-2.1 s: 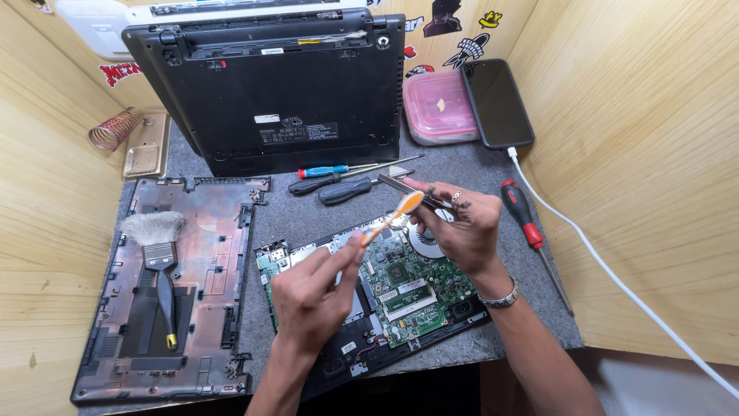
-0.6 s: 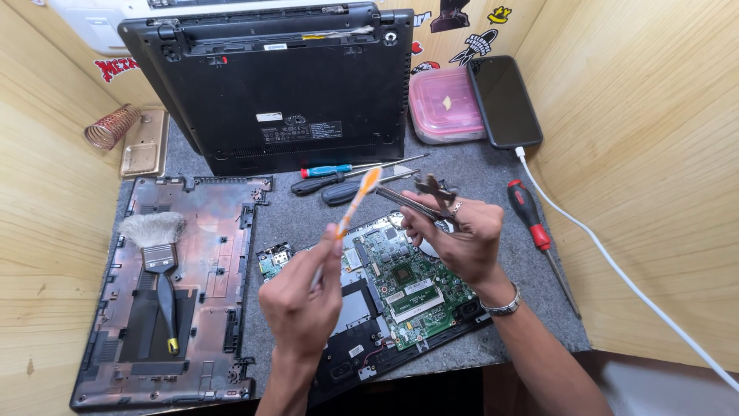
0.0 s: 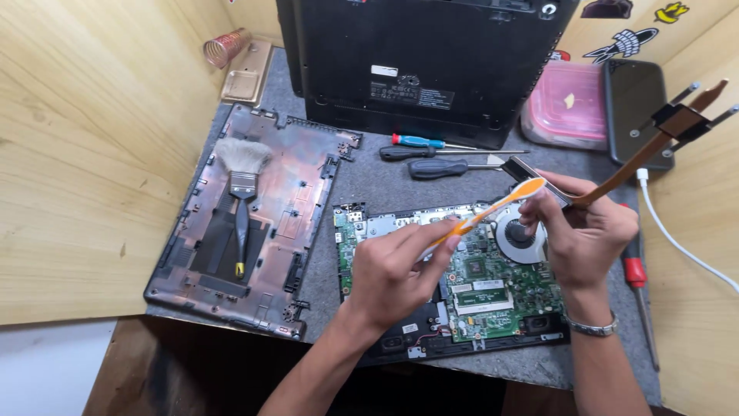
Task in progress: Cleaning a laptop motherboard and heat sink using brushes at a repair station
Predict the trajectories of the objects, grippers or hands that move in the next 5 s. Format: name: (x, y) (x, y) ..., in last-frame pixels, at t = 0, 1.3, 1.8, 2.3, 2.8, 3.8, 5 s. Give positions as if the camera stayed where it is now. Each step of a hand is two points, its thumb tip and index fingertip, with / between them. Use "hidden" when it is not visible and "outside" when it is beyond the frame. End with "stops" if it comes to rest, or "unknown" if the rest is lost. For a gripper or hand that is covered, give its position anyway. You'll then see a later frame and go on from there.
orange and white toothbrush: (468, 225) (450, 207) (448, 211) (498, 168) (598, 99) (511, 123) (396, 204)
copper heat sink with black fins: (612, 183) (526, 196) (546, 184) (574, 273) (582, 253) (556, 248) (495, 225)
left hand: (456, 242)/(458, 226) (439, 231)/(435, 217) (440, 235)/(434, 223) (487, 186)/(477, 177) (573, 125)/(627, 120) (504, 140)/(518, 85) (414, 224)/(406, 219)
right hand: (539, 182)/(540, 172) (509, 202)/(522, 198) (516, 201)/(527, 185) (558, 217)/(565, 210) (608, 194)/(617, 187) (570, 200)/(591, 192) (552, 197)/(558, 139)

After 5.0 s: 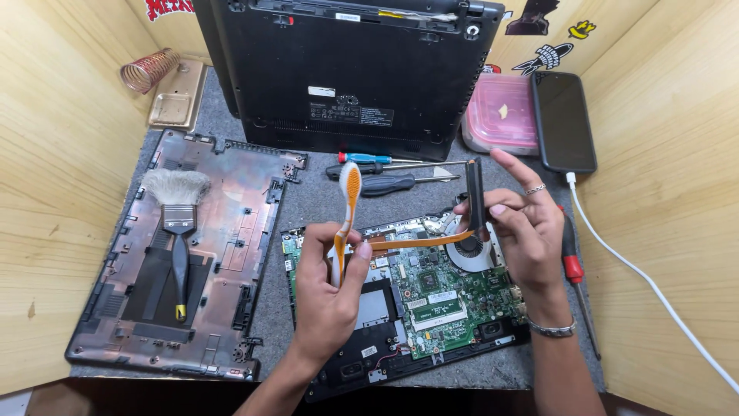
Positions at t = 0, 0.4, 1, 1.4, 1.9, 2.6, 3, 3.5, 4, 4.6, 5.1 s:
orange and white toothbrush: (345, 229) (335, 230) (376, 228) (392, 239) (393, 236) (414, 249) (388, 235) (380, 227) (362, 248) (354, 255) (393, 246)
copper heat sink with black fins: (445, 240) (439, 238) (458, 209) (458, 215) (457, 214) (439, 201) (431, 189) (437, 191) (359, 242) (384, 234) (465, 170)
left hand: (365, 248)/(357, 243) (361, 247)/(351, 240) (377, 255)/(379, 243) (389, 263)/(390, 243) (385, 260)/(387, 227) (397, 265)/(406, 234) (381, 256)/(384, 227) (373, 249)/(376, 224) (381, 261)/(374, 261) (371, 258)/(380, 237) (384, 265)/(388, 236)
right hand: (496, 208)/(496, 151) (474, 196)/(464, 194) (511, 184)/(503, 183) (512, 190)/(505, 186) (517, 190)/(509, 184) (501, 195)/(495, 188) (496, 202)/(491, 200) (500, 203)/(498, 198) (425, 244)/(423, 242) (389, 292)/(365, 274) (450, 228)/(448, 198)

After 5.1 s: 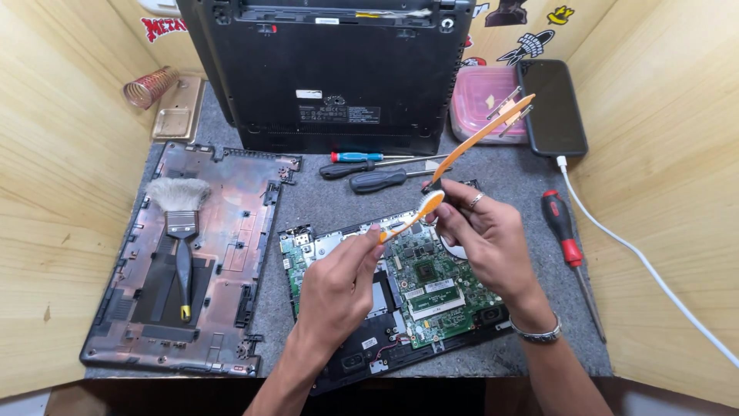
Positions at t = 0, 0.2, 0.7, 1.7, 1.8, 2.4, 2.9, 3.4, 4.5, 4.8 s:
orange and white toothbrush: (387, 235) (384, 229) (390, 235) (376, 235) (387, 240) (385, 206) (394, 225) (378, 227) (378, 231) (373, 233)
copper heat sink with black fins: (453, 157) (450, 159) (453, 161) (460, 163) (458, 161) (437, 171) (438, 171) (448, 163) (432, 180) (426, 179)
left hand: (379, 254)/(381, 225) (375, 244)/(381, 222) (377, 253)/(382, 229) (364, 250)/(372, 223) (375, 257)/(381, 228) (372, 227)/(376, 198) (381, 240)/(386, 212) (368, 241)/(372, 217) (370, 246)/(371, 220) (365, 247)/(366, 221)
right hand: (442, 215)/(439, 185) (431, 216)/(420, 191) (456, 206)/(429, 178) (467, 201)/(438, 178) (463, 202)/(436, 175) (444, 211)/(414, 188) (447, 212)/(422, 186) (454, 202)/(430, 175) (436, 222)/(412, 202) (425, 225)/(407, 218)

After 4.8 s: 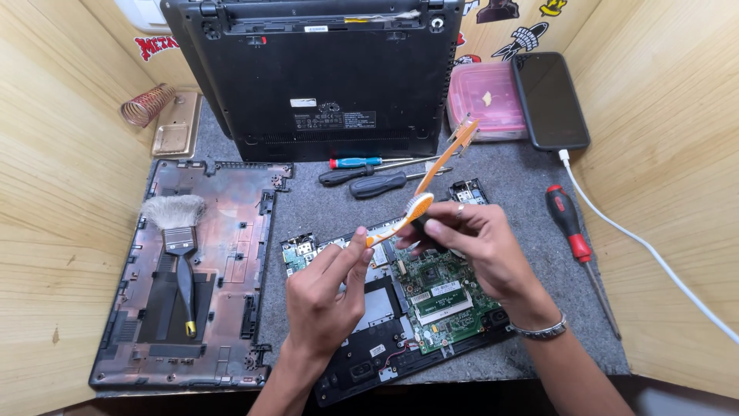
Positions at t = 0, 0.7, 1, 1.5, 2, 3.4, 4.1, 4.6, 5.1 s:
orange and white toothbrush: (374, 239) (390, 244) (385, 245) (386, 241) (402, 251) (395, 251) (399, 260) (379, 249) (356, 232)
copper heat sink with black fins: (425, 183) (436, 189) (437, 186) (421, 194) (444, 182) (471, 184) (487, 177) (489, 171) (410, 221)
left hand: (367, 254)/(366, 228) (381, 258)/(383, 233) (379, 260)/(379, 233) (378, 257)/(378, 232) (392, 263)/(395, 240) (389, 268)/(389, 241) (392, 278)/(392, 252) (374, 263)/(371, 248) (373, 249)/(366, 241)
right hand: (426, 229)/(408, 223) (439, 225)/(426, 217) (440, 220)/(432, 212) (423, 235)/(413, 226) (454, 213)/(444, 198) (452, 205)/(463, 197) (472, 195)/(476, 188) (474, 190)/(474, 180) (402, 265)/(402, 252)

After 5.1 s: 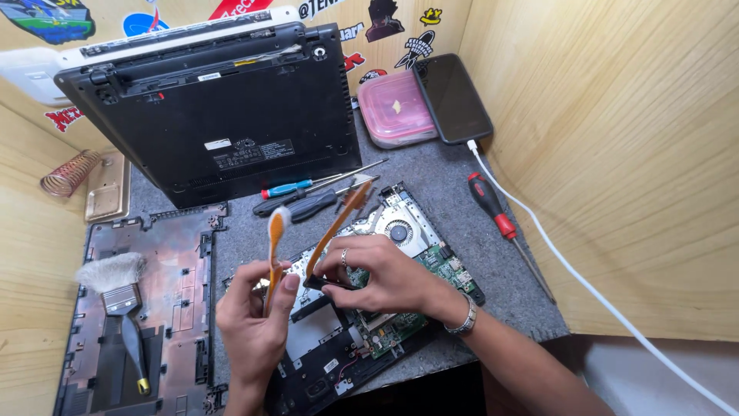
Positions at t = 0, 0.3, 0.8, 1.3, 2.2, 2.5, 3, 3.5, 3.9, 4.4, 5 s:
orange and white toothbrush: (274, 266) (292, 270) (289, 282) (314, 300) (349, 313) (363, 323) (333, 301) (336, 303) (341, 305) (365, 312) (373, 320)
copper heat sink with black fins: (320, 246) (306, 257) (278, 264) (332, 257) (394, 268) (402, 267) (452, 249) (453, 241) (429, 248) (410, 255) (408, 263)
left hand: (292, 279)/(286, 272) (302, 278)/(297, 282) (293, 283)/(286, 283) (310, 299)/(309, 298) (352, 315)/(343, 285) (356, 311)/(352, 288) (321, 288)/(321, 279) (320, 289)/(323, 283) (320, 295)/(324, 287) (347, 313)/(351, 291) (348, 319)/(357, 299)
right hand: (320, 289)/(317, 276) (332, 292)/(318, 284) (330, 290)/(317, 271) (357, 218)/(348, 208) (402, 219)/(395, 203) (409, 220)/(404, 203) (444, 200)/(437, 189) (443, 191)/(436, 183) (428, 198)/(425, 188) (414, 210)/(412, 197) (421, 215)/(423, 210)

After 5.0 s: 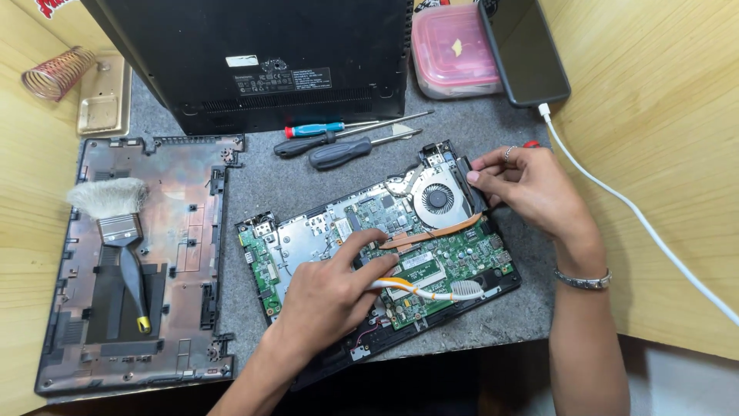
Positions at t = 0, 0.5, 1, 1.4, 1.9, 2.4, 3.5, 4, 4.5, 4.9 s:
orange and white toothbrush: (406, 285) (409, 278) (410, 275) (413, 286) (351, 289) (342, 225) (282, 231) (270, 220) (315, 195) (494, 37)
copper heat sink with black fins: (450, 229) (453, 231) (450, 235) (454, 242) (430, 210) (427, 188) (408, 205) (386, 244) (402, 220) (443, 210)
left hand: (377, 280)/(391, 261) (383, 271)/(394, 256) (377, 273)/(397, 247) (382, 279)/(399, 250) (352, 250)/(329, 231) (331, 246)/(332, 248) (313, 249)/(295, 235) (291, 239)/(296, 243) (326, 213)/(321, 222) (501, 62)/(503, 68)
right hand: (469, 178)/(471, 172) (464, 177)/(471, 177) (460, 182)/(466, 179) (471, 180)/(467, 174) (460, 143)/(450, 145) (485, 143)/(478, 144) (469, 159)/(459, 156) (427, 197)/(404, 178) (436, 167)/(424, 133) (465, 149)/(459, 120)

